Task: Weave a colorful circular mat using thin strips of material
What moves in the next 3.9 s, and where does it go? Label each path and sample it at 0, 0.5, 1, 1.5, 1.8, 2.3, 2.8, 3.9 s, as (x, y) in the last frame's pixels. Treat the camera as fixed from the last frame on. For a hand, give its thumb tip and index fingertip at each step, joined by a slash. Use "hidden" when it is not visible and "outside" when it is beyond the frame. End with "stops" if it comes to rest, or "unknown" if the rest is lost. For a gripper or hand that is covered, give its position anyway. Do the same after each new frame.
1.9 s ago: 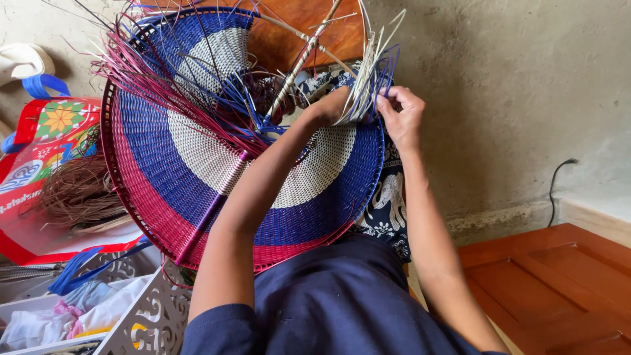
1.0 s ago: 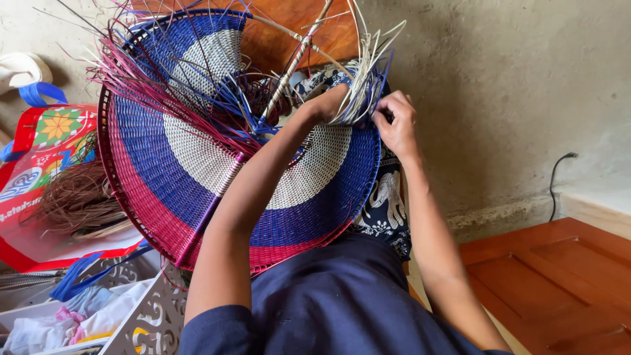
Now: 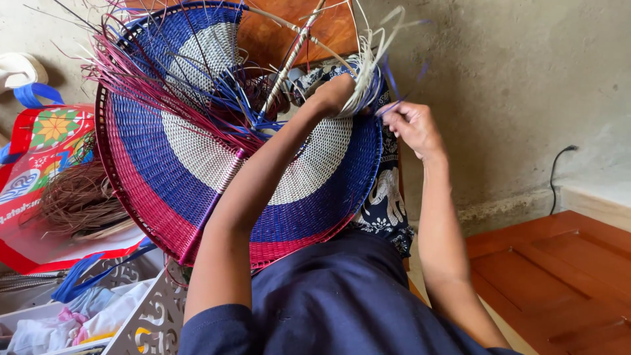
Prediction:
round blue, cream and magenta woven mat: (241, 140) (243, 138) (244, 138) (244, 140) (242, 144) (239, 144) (245, 155) (272, 170)
bunch of cream weaving strips: (365, 77) (366, 74) (369, 70) (368, 69) (373, 66) (440, 47) (481, 28) (521, 71)
left hand: (365, 101)/(348, 95) (354, 97)/(353, 97) (357, 91)/(360, 89) (350, 89)/(347, 81) (352, 96)/(341, 84) (342, 90)/(336, 88) (354, 87)/(338, 46) (445, 101)/(441, 87)
right hand: (382, 113)/(381, 114) (379, 92)/(380, 81) (385, 91)/(385, 98) (349, 109)/(384, 79) (363, 96)/(378, 67) outside (536, 32)/outside (574, 110)/(624, 54)

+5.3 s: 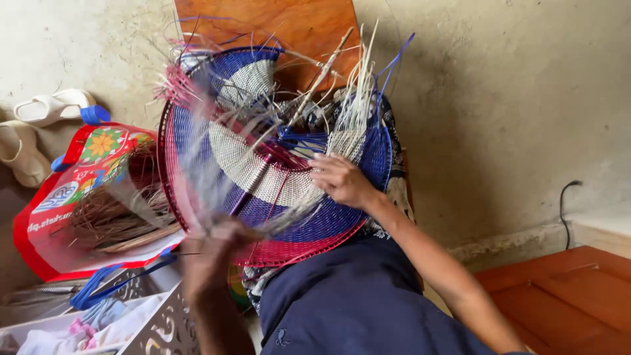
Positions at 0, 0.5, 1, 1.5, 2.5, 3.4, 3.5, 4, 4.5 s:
round blue, cream and magenta woven mat: (276, 156) (271, 157) (272, 152) (267, 145) (273, 153) (275, 141) (274, 140) (276, 139) (276, 133)
bunch of cream weaving strips: (266, 222) (273, 227) (314, 196) stops
long thin blue strip: hidden hidden hidden hidden (425, 81) (409, 94) (408, 94) (411, 97) (407, 109)
left hand: (228, 232)/(236, 233) (225, 151)/(199, 146) (340, 142)/(329, 145) (332, 130)/(321, 140) (330, 135)/(324, 139) (372, 124)/(382, 122) (377, 122)/(379, 119) (384, 117)/(377, 120) (378, 108)/(377, 112)
right hand: (317, 179)/(310, 175) (297, 217)/(294, 212) (356, 125)/(357, 127) outside/(350, 1) (467, 48)/(468, 54) (389, 126)/(391, 126) (391, 125)/(392, 126) (395, 120)/(397, 122) (388, 121)/(389, 120)

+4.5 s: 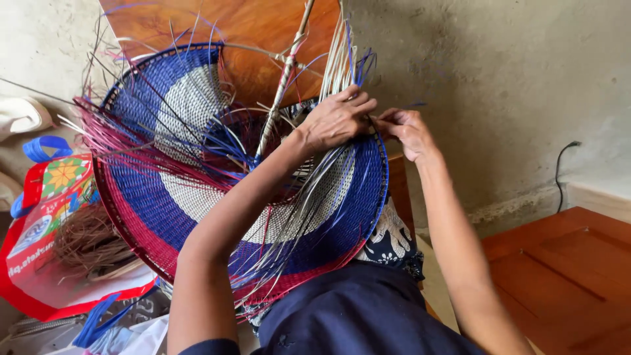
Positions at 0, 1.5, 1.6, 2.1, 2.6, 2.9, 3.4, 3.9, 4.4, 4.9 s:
long thin blue strip: (399, 108) (372, 113) (416, 68) (490, 86) (394, 87) (374, 74) (475, 63) (387, 113) (355, 99) (384, 90)
left hand: (364, 119)/(363, 122) outside (355, 49)/(352, 23) (371, 117)/(370, 120) (383, 129)/(373, 118) (387, 110)/(378, 112) (370, 113)/(370, 110) (365, 117)/(355, 112) (369, 123)/(359, 121) (370, 119)/(367, 119)
right hand: (377, 125)/(378, 123) (368, 129)/(371, 128) (380, 120)/(379, 120) (606, 52)/(590, 56) (369, 133)/(371, 137) (373, 119)/(374, 124) (455, 79)/(445, 83) (370, 132)/(363, 125) (376, 133)/(368, 124) (366, 126)/(372, 120)

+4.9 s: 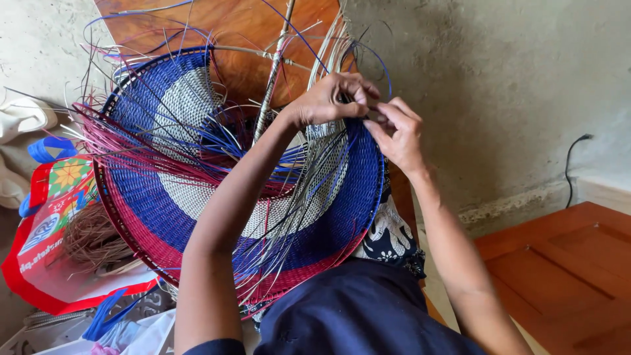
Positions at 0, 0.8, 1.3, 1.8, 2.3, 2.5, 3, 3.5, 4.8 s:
long thin blue strip: (380, 84) (435, 52) (342, 80) (472, 68) (416, 87) (339, 63) (341, 72) (352, 111) (357, 70)
left hand: (366, 113)/(363, 113) (369, 102)/(365, 94) (365, 122)/(359, 117) (364, 114)/(365, 112) (368, 102)/(365, 96) (371, 105)/(366, 98) (368, 122)/(357, 116) (335, 143)/(326, 138) (374, 124)/(365, 119)
right hand: (362, 121)/(368, 114) (367, 125)/(363, 116) (370, 128)/(369, 120) (605, 27)/(604, 3) (368, 125)/(362, 118) (371, 127)/(366, 119) (373, 131)/(375, 126) (372, 135)/(381, 114) (377, 128)/(377, 116)

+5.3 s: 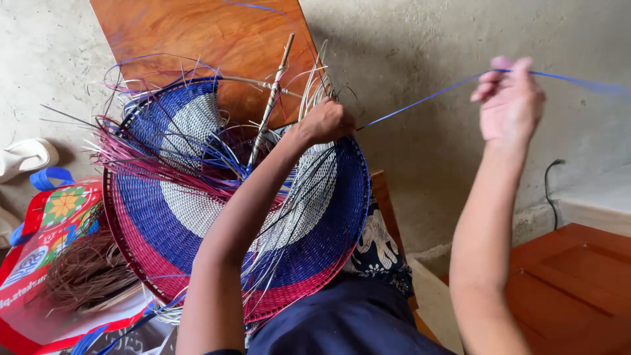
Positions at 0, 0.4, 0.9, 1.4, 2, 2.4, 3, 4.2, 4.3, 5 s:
round blue, cream and magenta woven mat: (238, 197) (236, 195) (239, 201) (237, 203) (244, 188) (224, 201) (227, 195) (230, 200) stops
long thin blue strip: (473, 78) (374, 103) (335, 106) (340, 151) (240, 190) (222, 198) (251, 186) (240, 191) (237, 193) (239, 184)
left hand: (354, 131)/(351, 132) (353, 123)/(351, 124) (348, 141)/(343, 137) (329, 169)/(324, 161) (148, 227)/(148, 227) (143, 227)/(142, 232) (239, 204)/(242, 195) (240, 197)/(230, 202) (239, 197)/(231, 202) (233, 190)/(230, 183)
right hand: (524, 63)/(494, 63) (350, 149)/(348, 137) (359, 152)/(351, 140) (354, 159)/(355, 143) (359, 160)/(360, 142) (294, 162)/(285, 162) (256, 184)/(261, 181) (246, 190)/(252, 191) (242, 189)/(248, 191) (242, 183)/(246, 186)

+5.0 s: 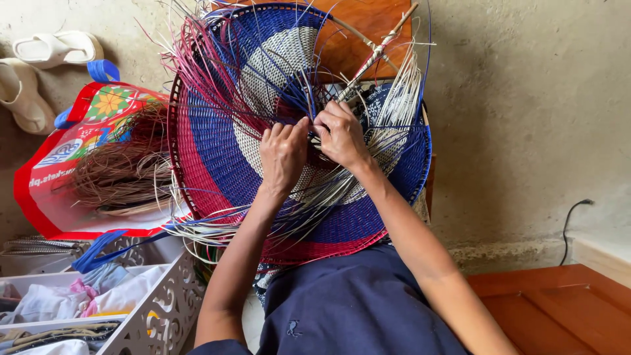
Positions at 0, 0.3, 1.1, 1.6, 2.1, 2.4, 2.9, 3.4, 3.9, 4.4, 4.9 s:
long thin blue strip: (312, 124) (312, 124) (344, 129) (349, 128) (348, 126) (348, 126) (347, 125) (345, 124) (320, 122) (343, 125) (344, 127)
left hand: (305, 128)/(305, 120) (308, 126)/(305, 123) (308, 135)/(308, 140) (315, 142)/(308, 138) (314, 141)/(311, 136) (315, 140)/(311, 133) (315, 138)/(312, 128) (316, 136)/(313, 126) (313, 123)/(305, 131) (314, 126)/(310, 133) (314, 141)/(311, 132)
right hand: (314, 125)/(317, 128) (315, 127)/(316, 128) (327, 149)/(323, 149) (325, 141)/(321, 133) (322, 142)/(319, 141) (332, 135)/(331, 142) (344, 145)/(349, 155) (339, 145)/(337, 157) (337, 101)/(317, 114) (327, 143)/(325, 132) (324, 143)/(318, 138)

